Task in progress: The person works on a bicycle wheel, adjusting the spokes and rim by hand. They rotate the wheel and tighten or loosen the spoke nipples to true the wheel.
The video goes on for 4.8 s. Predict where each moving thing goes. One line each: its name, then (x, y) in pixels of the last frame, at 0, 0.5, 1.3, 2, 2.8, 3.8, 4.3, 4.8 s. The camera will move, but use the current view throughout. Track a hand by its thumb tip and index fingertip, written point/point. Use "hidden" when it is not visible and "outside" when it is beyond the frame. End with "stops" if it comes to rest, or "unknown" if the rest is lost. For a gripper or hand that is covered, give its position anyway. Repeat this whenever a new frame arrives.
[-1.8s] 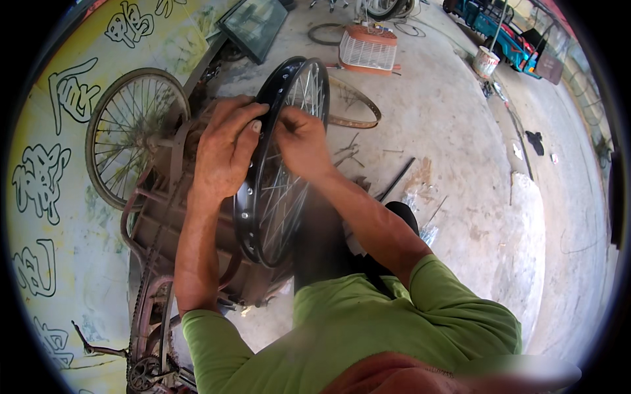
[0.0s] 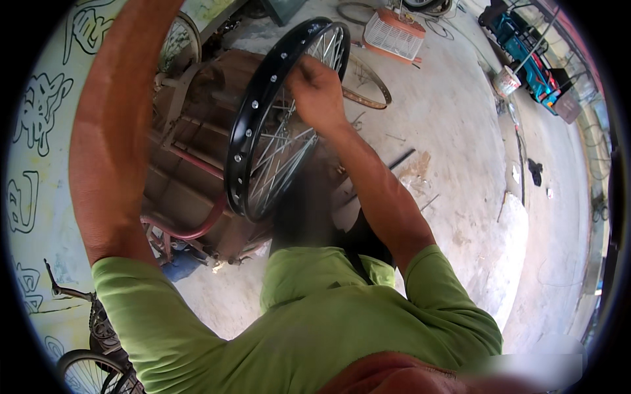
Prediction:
black bicycle wheel rim with silver spokes: (287, 120) (281, 119) (300, 112) (306, 110) (299, 111) (301, 107) (305, 106) (307, 107)
right hand: (289, 71)/(283, 67) (273, 71)/(267, 70) (276, 78)/(275, 71) (281, 71)/(279, 65) (291, 66)/(289, 57) (280, 60)/(269, 64) (283, 62)/(275, 78) (280, 64)/(271, 74)

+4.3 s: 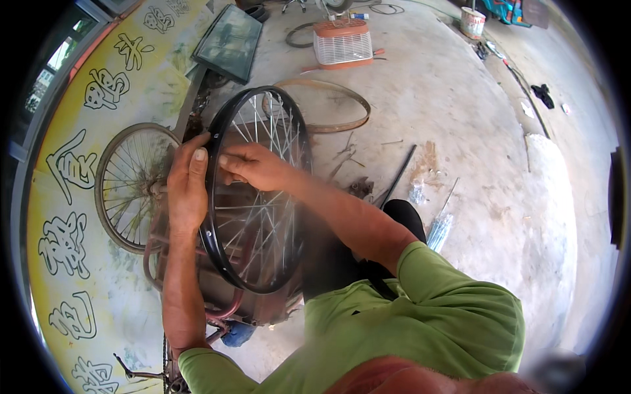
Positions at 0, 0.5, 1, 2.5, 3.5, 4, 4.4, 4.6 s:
left hand: (198, 150)/(203, 139) (200, 153)/(203, 140) (201, 155)/(202, 143) (199, 156)/(201, 143) (204, 155)/(206, 144) (457, 180)/(499, 112) (213, 175)/(204, 154) (213, 173)/(207, 155)
right hand: (219, 162)/(223, 175) (219, 164)/(218, 174) (217, 166)/(214, 173) (216, 166)/(218, 174) (219, 163)/(220, 171) (230, 164)/(225, 165) (217, 163)/(212, 165) (220, 162)/(214, 165)

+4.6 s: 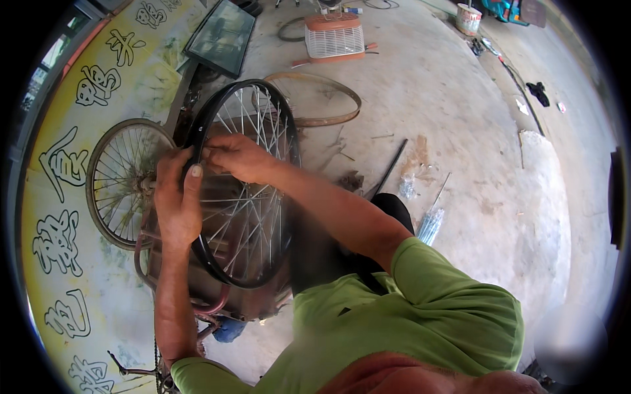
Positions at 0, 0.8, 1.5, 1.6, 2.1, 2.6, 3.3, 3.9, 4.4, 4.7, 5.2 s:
black bicycle wheel rim with silver spokes: (244, 183) (243, 183) (232, 191) (232, 191) (242, 183) (247, 178) (249, 175) (246, 179) (247, 179) (244, 179) (243, 183)
left hand: (195, 168)/(190, 149) (185, 162)/(185, 149) (161, 159)/(181, 148) (163, 161)/(180, 149) (168, 162)/(178, 149) (164, 162)/(174, 150) (175, 147)/(182, 137) stops
right hand: (204, 156)/(199, 160) (201, 153)/(197, 154) (217, 168)/(214, 151) (208, 174)/(204, 161) (199, 177)/(196, 170) (194, 179)/(193, 177) (195, 162)/(195, 161) (191, 168)/(185, 165) (192, 169)/(190, 168) (191, 167)/(187, 163) (193, 164)/(191, 162)

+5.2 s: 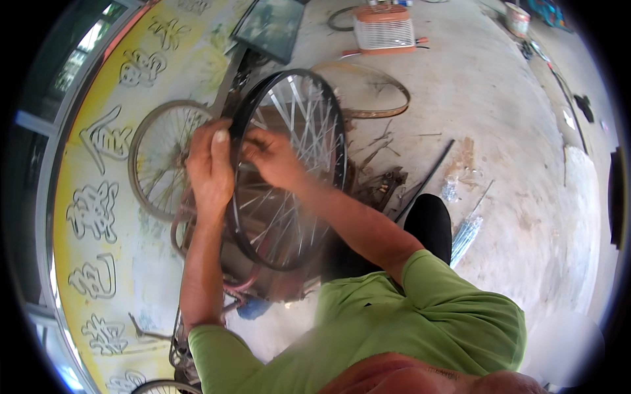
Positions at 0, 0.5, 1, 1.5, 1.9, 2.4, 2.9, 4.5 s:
black bicycle wheel rim with silver spokes: (287, 168) (280, 174) (278, 174) (280, 174) (283, 172) (280, 173) (283, 173) (275, 176)
left hand: (221, 131)/(228, 122) (217, 126)/(227, 123) (216, 126)/(228, 123) (211, 126)/(227, 123) (209, 126)/(226, 123) (212, 123)/(227, 121) (213, 120)/(229, 119) (216, 117)/(236, 118)
right hand: (239, 146)/(237, 143) (246, 145)/(246, 135) (246, 159)/(241, 167) (247, 163)/(242, 160) (241, 164)/(238, 173) (244, 165)/(236, 166) (240, 161)/(237, 166) (252, 157)/(243, 163)

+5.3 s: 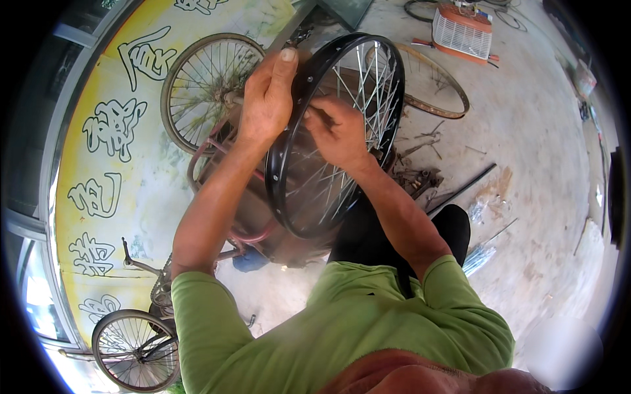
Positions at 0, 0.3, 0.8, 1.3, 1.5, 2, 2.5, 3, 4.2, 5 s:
left hand: (287, 52)/(302, 64) (285, 50)/(299, 57) (284, 48)/(300, 63) (283, 45)/(302, 56) (283, 45)/(301, 56) (284, 42)/(301, 54) (277, 28)/(297, 39) (269, 18)/(290, 31) (297, 29)/(303, 53) (301, 28)/(303, 49)
right hand: (307, 109)/(304, 103) (302, 110)/(297, 117) (302, 106)/(296, 116) (308, 113)/(304, 103) (300, 109)/(291, 113) (300, 110)/(293, 109) (298, 96)/(292, 100) (288, 102)/(289, 90) (297, 117)/(292, 101) (301, 116)/(296, 99)

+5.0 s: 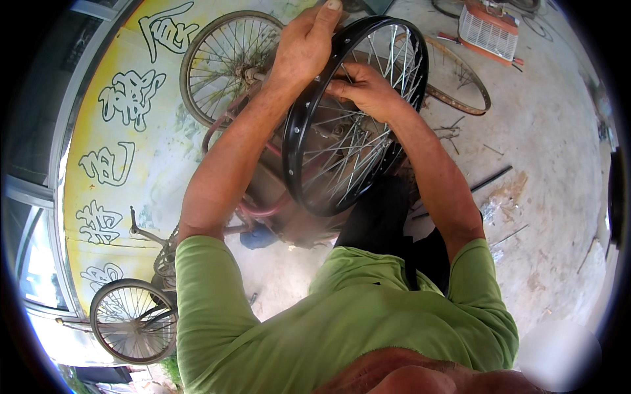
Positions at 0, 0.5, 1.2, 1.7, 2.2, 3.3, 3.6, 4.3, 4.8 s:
left hand: (328, 4)/(329, 25) (331, 4)/(336, 18) (340, 5)/(340, 18) (369, 13)/(360, 16) (378, 16)/(370, 17) (373, 12)/(367, 13) (375, 13)/(366, 14) (373, 15)/(365, 17) (385, 16)/(373, 19)
right hand: (323, 91)/(318, 75) (321, 90)/(314, 74) (319, 111)/(319, 104) (324, 95)/(325, 94) (329, 94)/(330, 102) (324, 93)/(328, 107) (322, 93)/(323, 99) (321, 94)/(323, 101) (328, 89)/(324, 90)

